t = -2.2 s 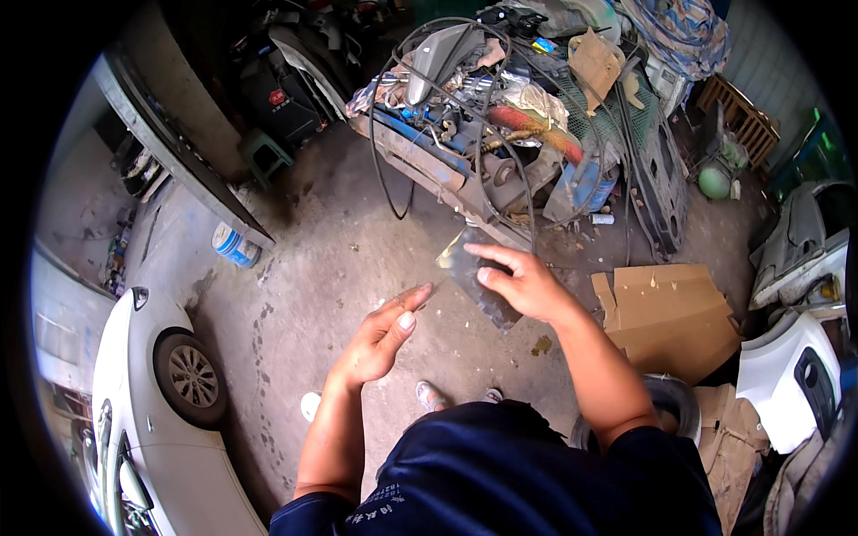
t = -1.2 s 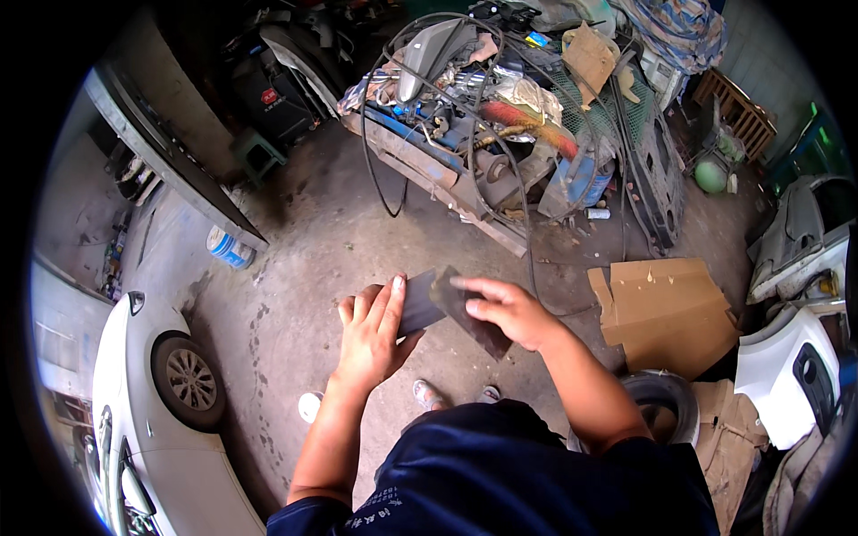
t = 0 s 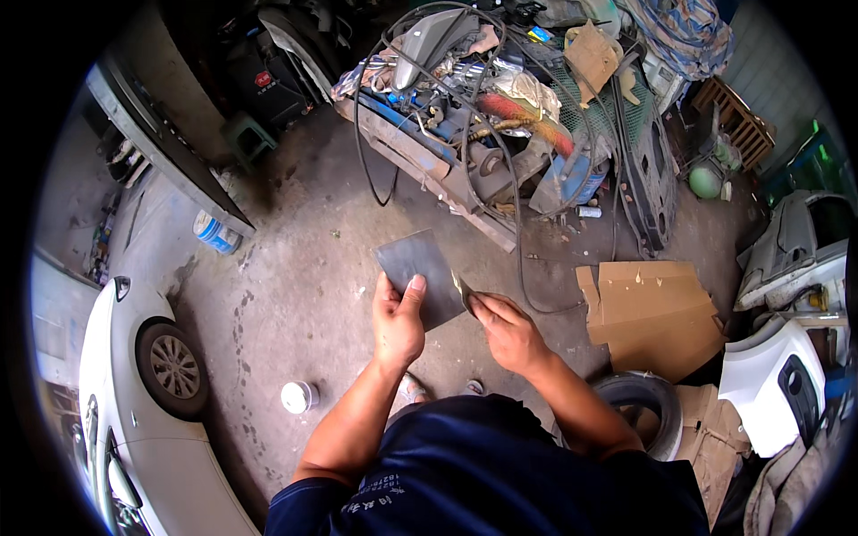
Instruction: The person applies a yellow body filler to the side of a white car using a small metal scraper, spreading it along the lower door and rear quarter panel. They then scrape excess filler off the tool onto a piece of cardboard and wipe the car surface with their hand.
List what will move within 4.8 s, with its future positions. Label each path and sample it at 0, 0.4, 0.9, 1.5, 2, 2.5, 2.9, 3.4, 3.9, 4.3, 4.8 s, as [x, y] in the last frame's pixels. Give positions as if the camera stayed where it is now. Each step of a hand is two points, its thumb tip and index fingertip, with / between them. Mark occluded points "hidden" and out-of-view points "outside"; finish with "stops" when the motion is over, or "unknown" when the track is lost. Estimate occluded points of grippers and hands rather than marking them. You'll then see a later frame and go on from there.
clean rectangular metal scraper: [421, 279] [453, 279] [513, 272] [528, 309] [414, 294] [253, 305] [196, 313] [196, 288] [215, 287] [202, 321] [200, 335]
filler-stained metal scraper: [465, 295] [514, 334] [548, 329] [579, 306] [447, 302] [331, 319] [266, 290] [234, 247] [233, 263] [219, 284] [203, 296]
left hand: [421, 278]/[416, 260] [449, 273]/[452, 256] [508, 272]/[505, 260] [522, 305]/[524, 286] [420, 294]/[411, 279] [264, 299]/[265, 281] [209, 309]/[206, 297] [194, 289]/[203, 287] [213, 271]/[214, 271] [194, 304]/[199, 307] [188, 315]/[197, 319]
right hand: [488, 321]/[471, 302] [512, 315]/[513, 315] [562, 315]/[573, 319] [580, 313]/[584, 297] [461, 328]/[451, 301] [321, 309]/[331, 307] [252, 283]/[274, 284] [225, 243]/[244, 232] [227, 270]/[227, 258] [214, 294]/[210, 280] [198, 301]/[199, 284]

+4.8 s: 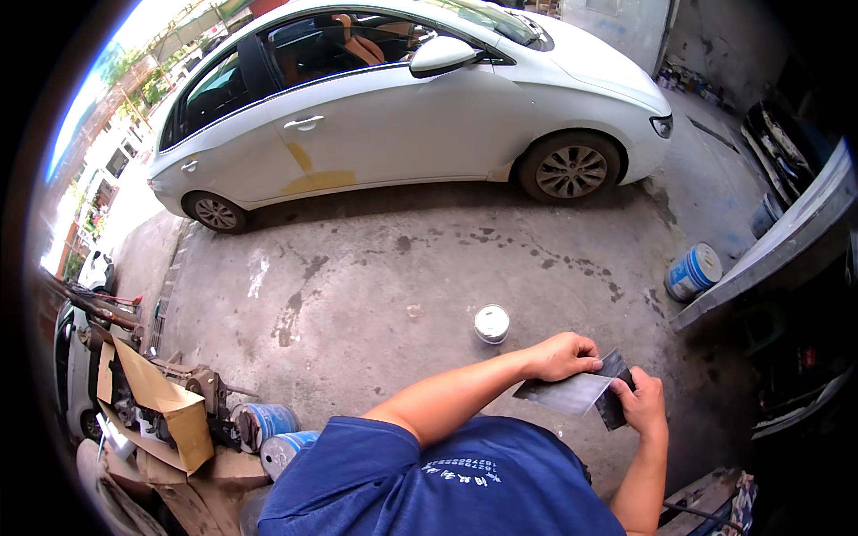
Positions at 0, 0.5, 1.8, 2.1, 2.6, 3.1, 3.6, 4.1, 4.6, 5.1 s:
clean rectangular metal scraper: [563, 391] [573, 393] [554, 322] [533, 335] [516, 328] [504, 322] stops
filler-stained metal scraper: [613, 390] [623, 386] [584, 351] [547, 334] [517, 332] hidden hidden hidden hidden hidden
left hand: [601, 364]/[591, 366] [597, 351]/[588, 356] [538, 307]/[533, 320] [516, 332]/[516, 345] [489, 408]/[485, 410] [499, 426]/[487, 423] [518, 384]/[515, 388] [517, 288]/[526, 286] [561, 325]/[545, 285] [630, 329]/[642, 307]
right hand: [611, 382]/[630, 387] [633, 375]/[634, 387] [583, 347]/[588, 357] [539, 345]/[552, 330] [517, 334]/[522, 330] [517, 363]/[522, 366] [579, 368]/[584, 373] [560, 332]/[539, 313] [570, 324]/[547, 320] [632, 346]/[630, 329]

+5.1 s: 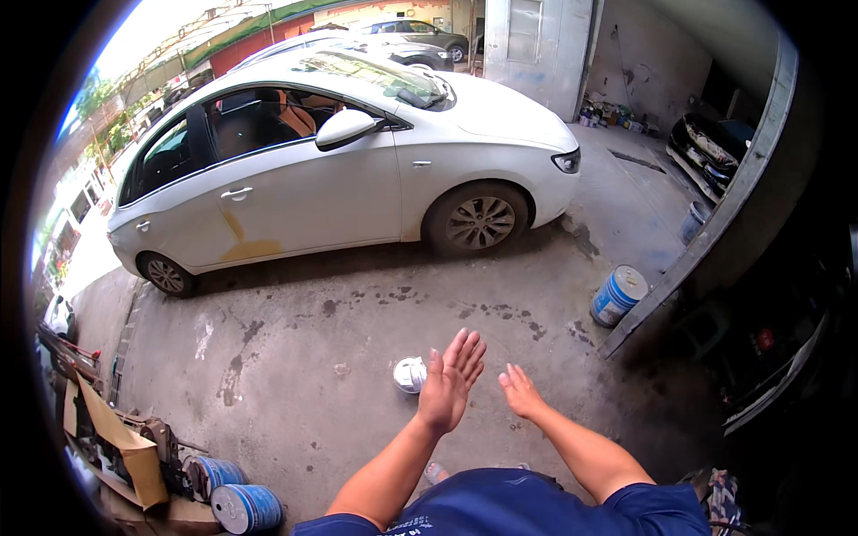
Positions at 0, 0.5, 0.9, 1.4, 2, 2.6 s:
left hand: [435, 355]/[465, 334] [470, 474]/[460, 472] [468, 492]/[457, 495] [461, 492]/[453, 493] [473, 499]/[460, 495] [499, 479]/[483, 477]
right hand: [492, 375]/[494, 359] [627, 373]/[625, 384] [592, 440]/[595, 449] [587, 439]/[587, 447] [586, 456]/[587, 459] [595, 472]/[594, 474]

